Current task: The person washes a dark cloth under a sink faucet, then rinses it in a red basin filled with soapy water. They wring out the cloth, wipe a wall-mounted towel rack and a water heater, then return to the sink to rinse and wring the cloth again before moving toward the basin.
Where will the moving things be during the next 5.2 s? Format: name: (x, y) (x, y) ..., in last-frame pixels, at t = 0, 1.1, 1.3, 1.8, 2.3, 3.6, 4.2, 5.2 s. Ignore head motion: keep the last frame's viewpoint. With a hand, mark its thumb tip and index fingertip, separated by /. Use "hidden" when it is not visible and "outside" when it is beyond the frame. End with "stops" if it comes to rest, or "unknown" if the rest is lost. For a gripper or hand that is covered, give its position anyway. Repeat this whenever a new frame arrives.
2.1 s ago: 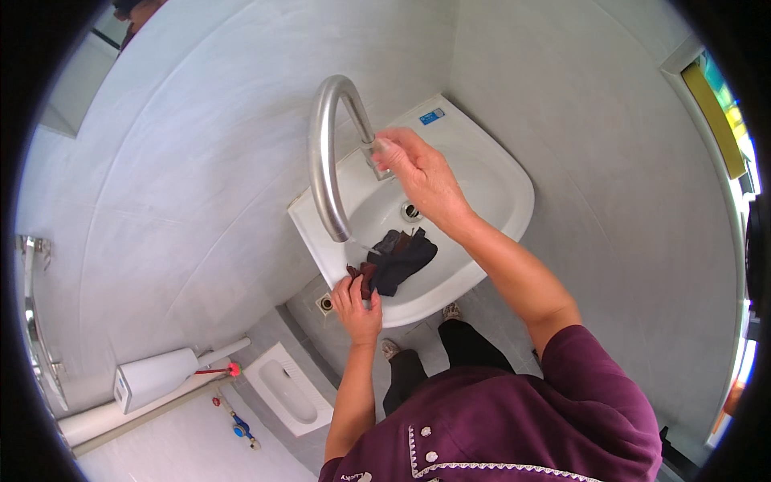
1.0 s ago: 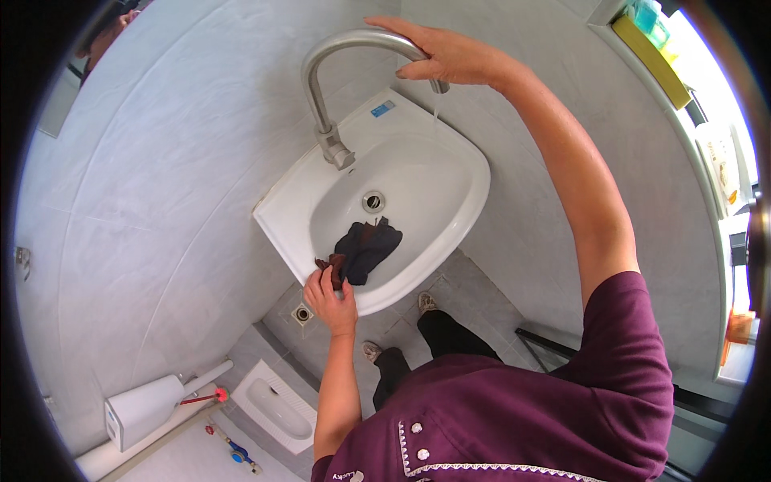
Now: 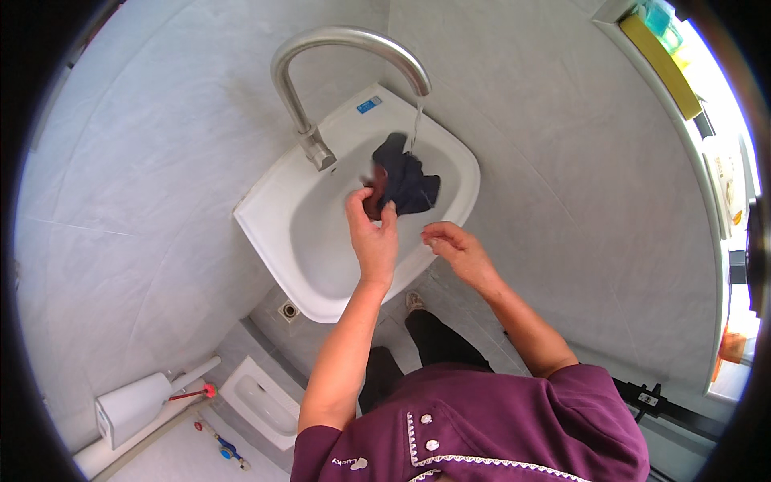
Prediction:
brown and navy cloth bundle: (401, 181) (402, 198) (404, 196) (413, 197) (392, 202) (404, 208) (397, 217) (366, 225)
left hand: (391, 211)/(373, 196) (395, 241)/(393, 221) (398, 218)/(385, 195) (410, 199)/(401, 179) (384, 246)/(371, 239) (360, 191)/(348, 196) (381, 190)/(392, 192) (345, 217)/(378, 191)
right hand: (431, 241)/(426, 232) (406, 242)/(405, 228) (413, 234)/(412, 216) (412, 235)/(410, 224) (374, 215)/(374, 189) (406, 198)/(412, 190) (404, 213)/(396, 198) (385, 187)/(344, 186)

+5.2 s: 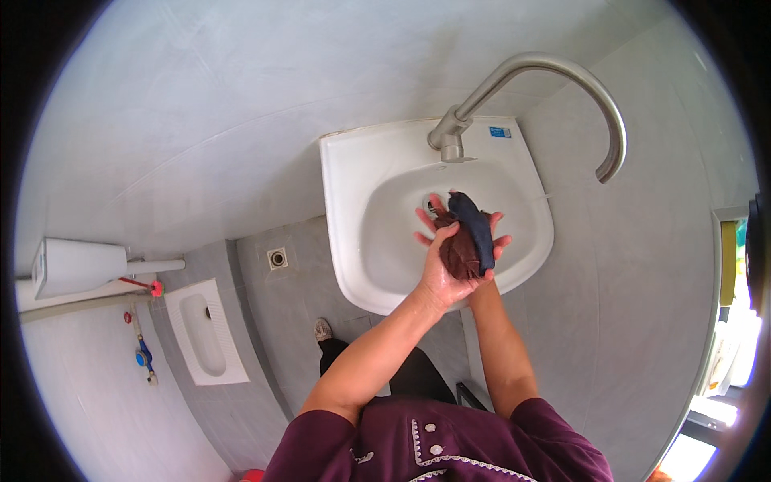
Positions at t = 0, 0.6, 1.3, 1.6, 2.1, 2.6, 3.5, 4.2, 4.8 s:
brown and navy cloth bundle: (465, 240) (475, 231) (425, 227) (424, 245) (418, 212) (488, 167) (459, 105) (529, 127) (588, 118)
left hand: (456, 221)/(492, 217) (499, 245)/(492, 248) (444, 257)/(411, 237) (443, 266)/(406, 252) (437, 229)/(401, 209) (446, 169)/(437, 136) (451, 157)/(450, 119) (500, 159)/(492, 111) (431, 146)/(425, 101)
right hand: (509, 221)/(463, 190) (453, 202)/(458, 207) (476, 161)/(476, 152) (486, 157)/(473, 154) (464, 174)/(478, 157) (487, 183)/(491, 147) (461, 99)/(489, 88) (545, 45)/(552, 17) (576, 140)/(607, 125)

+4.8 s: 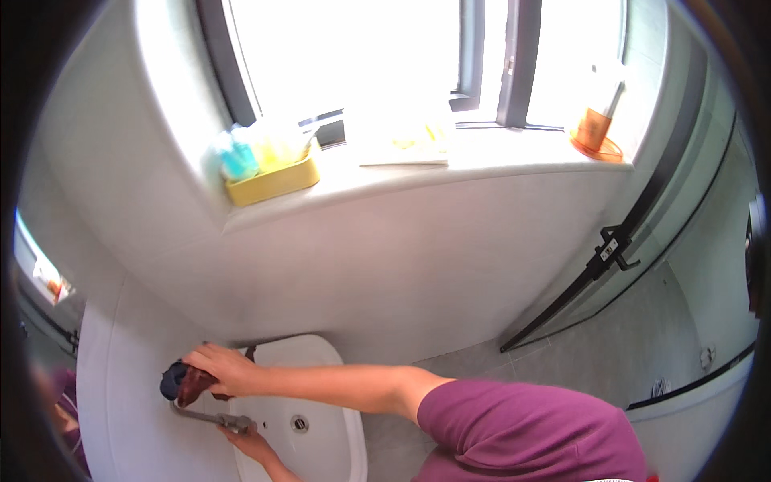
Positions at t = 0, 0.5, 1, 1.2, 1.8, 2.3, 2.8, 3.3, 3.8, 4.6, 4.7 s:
brown and navy cloth bundle: (195, 380) (337, 396) (436, 337) (389, 401) outside outside outside outside outside outside outside
left hand: (250, 425)/(219, 423) (253, 448)/(226, 448) (380, 467)/(350, 473) outside (620, 447)/(625, 449) (658, 415)/(662, 415) (668, 463)/(671, 465) unknown
right hand: (212, 383)/(195, 364) (332, 387)/(319, 375) (422, 326)/(418, 329) (376, 390)/(372, 391) outside outside outside outside outside outside outside

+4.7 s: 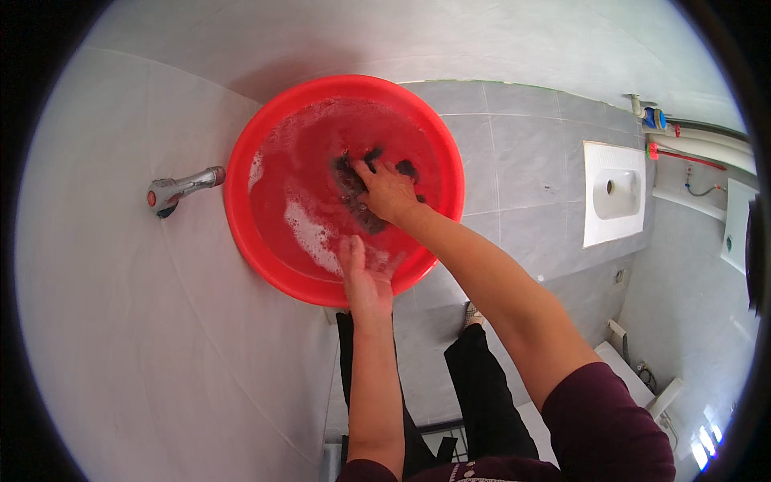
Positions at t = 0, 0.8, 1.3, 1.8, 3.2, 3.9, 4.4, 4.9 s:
brown and navy cloth bundle: (367, 193) (363, 218) (375, 199) (379, 211) (370, 231) (390, 215) (397, 233) (413, 217)
left hand: (353, 239)/(349, 230) (343, 201)/(364, 193) (350, 201)/(358, 188) (342, 206)/(371, 190) (332, 217)/(358, 195) (325, 232)/(421, 188) (429, 217)/(425, 213) (381, 210)/(457, 206)
right hand: (356, 194)/(354, 162) (361, 250)/(366, 229) (388, 174)/(394, 163) (368, 268)/(352, 228) (350, 180)/(355, 160) (365, 150)/(349, 154) (357, 188)/(358, 193) (437, 152)/(385, 124)

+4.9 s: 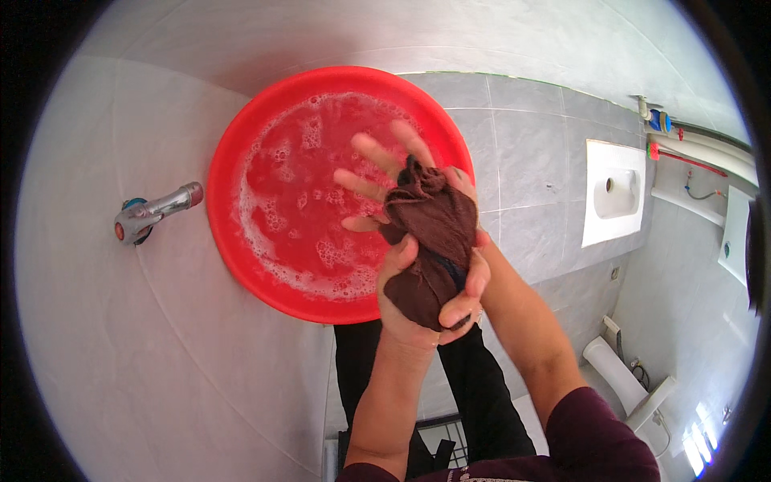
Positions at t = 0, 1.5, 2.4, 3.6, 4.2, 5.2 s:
brown and navy cloth bundle: (429, 241) (453, 282) hidden (497, 268) (564, 357) outside
left hand: (392, 231)/(480, 229) (495, 262)/(488, 252) (470, 238)/(455, 227) (525, 292)/(492, 251) (582, 379)/(553, 355) outside
right hand: (460, 165)/(396, 126) (387, 250)/(383, 252) (354, 219)/(364, 195) (246, 161)/(233, 122) (603, 351)/(590, 326) unknown

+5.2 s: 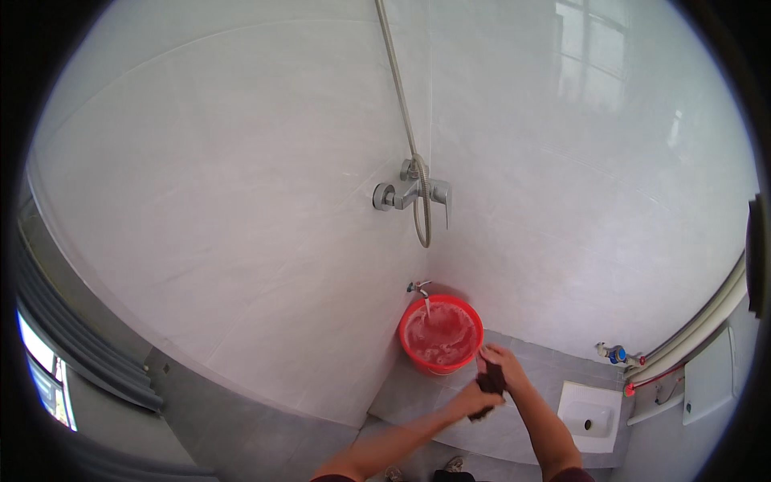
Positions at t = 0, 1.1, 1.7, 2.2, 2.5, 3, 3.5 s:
brown and navy cloth bundle: (489, 386) (450, 332) (406, 395) (254, 467) (202, 460) (144, 434) (157, 439)
left hand: (503, 396)/(493, 396) (464, 345)/(435, 335) (393, 374)/(407, 385) (223, 470)/(234, 466) (195, 467)/(200, 460) (138, 443)/(139, 439) (136, 453)/(130, 452)
right hand: (483, 347)/(478, 353) (471, 328)/(460, 326) (410, 367)/(403, 387) (248, 448)/(248, 455) (181, 436)/(181, 447) (138, 415)/(142, 431) (144, 422)/(148, 438)

